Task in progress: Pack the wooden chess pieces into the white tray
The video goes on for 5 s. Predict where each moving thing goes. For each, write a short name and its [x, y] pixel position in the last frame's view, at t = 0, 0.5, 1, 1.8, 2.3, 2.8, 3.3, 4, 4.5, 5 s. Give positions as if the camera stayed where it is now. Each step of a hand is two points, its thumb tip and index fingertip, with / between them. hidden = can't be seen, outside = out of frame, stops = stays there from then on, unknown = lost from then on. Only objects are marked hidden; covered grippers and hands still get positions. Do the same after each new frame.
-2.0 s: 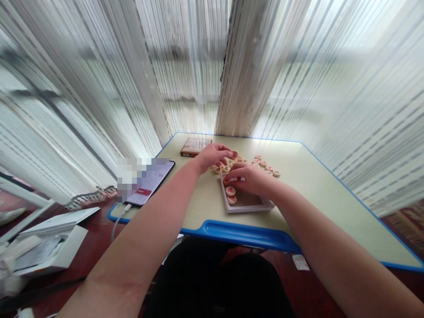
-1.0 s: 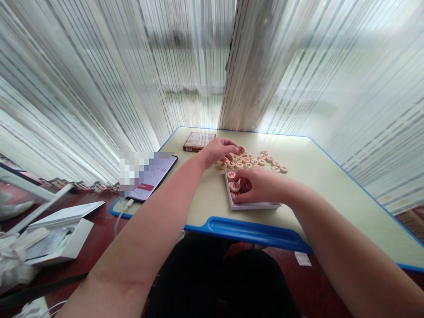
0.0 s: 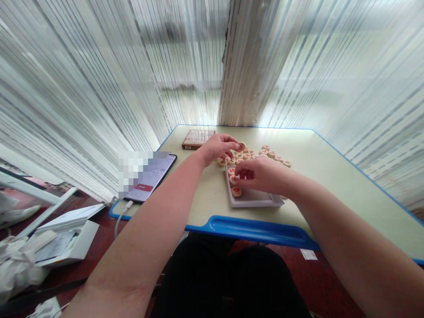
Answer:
round wooden chess piece with red character: [242, 147] [241, 145] [243, 146] [243, 145] [243, 145] [244, 146] [243, 145] [243, 154] [237, 156] hidden
left hand: [241, 147]/[238, 146] [241, 145]/[239, 145] [242, 145]/[241, 145] [241, 146]/[241, 145] [241, 145]/[240, 145] [242, 146]/[242, 146] [241, 146]/[241, 145] [245, 153]/[239, 153] [243, 158]/[231, 163] [232, 171]/[225, 173]
right hand: [236, 179]/[239, 180] [241, 182]/[241, 180] [240, 182]/[243, 183] [237, 182]/[243, 183] [236, 183]/[246, 181] [237, 191]/[245, 194] [238, 190]/[242, 192] [244, 158]/[245, 153] [256, 161]/[257, 160] [258, 172]/[253, 169]

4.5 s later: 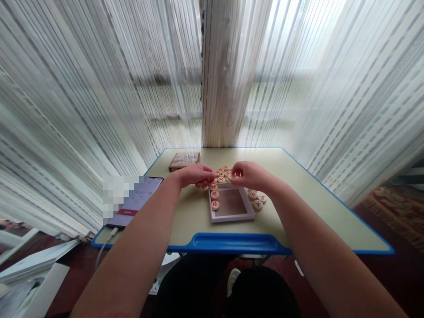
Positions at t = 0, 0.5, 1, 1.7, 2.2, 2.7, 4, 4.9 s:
left hand: [220, 177]/[211, 181] [212, 188]/[208, 191] [212, 186]/[209, 190] [209, 186]/[207, 189] [209, 182]/[207, 183] [210, 179]/[209, 180] [203, 178]/[216, 172] [190, 191]/[198, 183]
right hand: [232, 179]/[233, 177] [234, 188]/[231, 185] [241, 185]/[236, 181] [258, 170]/[258, 169] [255, 168]/[254, 166] [256, 167]/[253, 166] [283, 193]/[278, 181] [272, 196]/[268, 186]

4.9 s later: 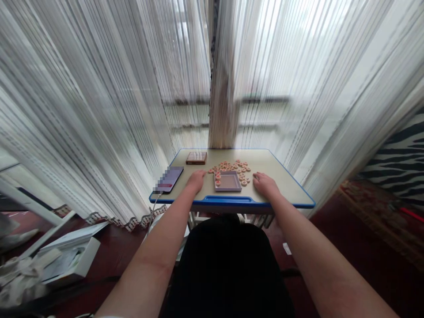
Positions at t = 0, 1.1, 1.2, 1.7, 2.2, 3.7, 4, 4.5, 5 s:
right hand: [254, 179]/[253, 174] [254, 179]/[252, 175] [254, 179]/[252, 175] [255, 178]/[253, 175] [254, 179]/[252, 178] [254, 178]/[251, 175] [255, 178]/[251, 175] [248, 166]/[242, 165] [231, 172]/[227, 172]

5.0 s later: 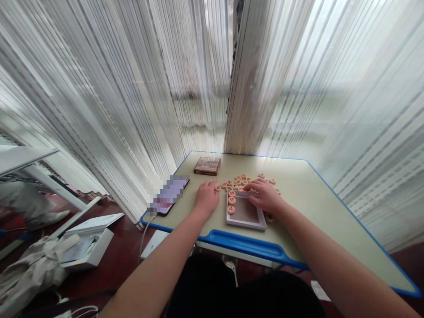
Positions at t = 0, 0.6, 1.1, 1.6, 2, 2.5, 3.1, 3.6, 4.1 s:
round wooden chess piece with red character: hidden hidden [237, 180] [241, 181] [243, 184] [243, 185] [241, 193] [235, 207] [234, 205]
left hand: [215, 190]/[217, 181] [219, 189]/[217, 188] [242, 180]/[238, 178] [242, 186]/[240, 180] [242, 189]/[243, 184] [238, 177]/[238, 171] [229, 186]/[231, 188] [233, 184]/[228, 189] [233, 183]/[225, 187]
right hand: [251, 195]/[245, 192] [249, 189]/[245, 188] [249, 187]/[244, 178] [249, 186]/[245, 182] [246, 189]/[242, 187] [246, 189]/[244, 187] [246, 194]/[244, 193] [238, 211]/[238, 210] [236, 207]/[235, 206]

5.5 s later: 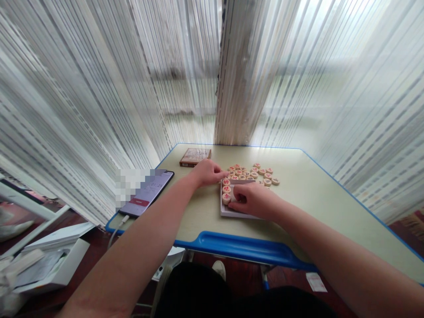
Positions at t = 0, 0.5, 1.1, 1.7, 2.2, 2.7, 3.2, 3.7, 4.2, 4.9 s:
round wooden chess piece with red character: hidden hidden [217, 168] [234, 167] [239, 172] [243, 174] [240, 177] [242, 191] [238, 203] [235, 207]
left hand: [229, 174]/[214, 181] [213, 176]/[216, 171] [220, 171]/[218, 168] [241, 166]/[229, 177] [246, 173]/[238, 180] [245, 176]/[243, 173] [238, 181]/[243, 173] [230, 173]/[235, 172] [221, 176]/[221, 178] [221, 180]/[223, 183]
right hand: [232, 204]/[243, 203] [238, 183]/[241, 186] [243, 171]/[243, 173] [238, 182]/[238, 175] [241, 178]/[241, 176] [244, 177]/[243, 175] [245, 182]/[241, 173] [242, 194]/[243, 191] [239, 205]/[241, 203] [241, 206]/[241, 207]

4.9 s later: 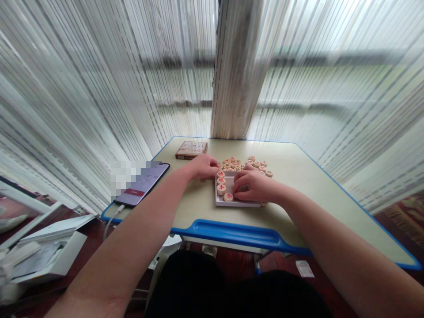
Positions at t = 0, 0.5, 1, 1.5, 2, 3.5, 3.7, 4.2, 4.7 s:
round wooden chess piece with red character: [229, 197] [225, 198] [222, 198] stops
left hand: [216, 172]/[218, 175] [214, 172]/[219, 175] [214, 172]/[218, 175] [213, 172]/[217, 175] [214, 172]/[217, 175] [220, 172]/[222, 175] [219, 171]/[222, 174] [221, 156]/[227, 151] [229, 144]/[232, 145]
right hand: [234, 196]/[234, 197] [230, 199]/[230, 197] [228, 198]/[229, 195] [226, 199]/[228, 196] [227, 196]/[229, 196] [260, 167]/[254, 163] [257, 166]/[250, 162] [262, 163]/[255, 155] [269, 161]/[262, 158]

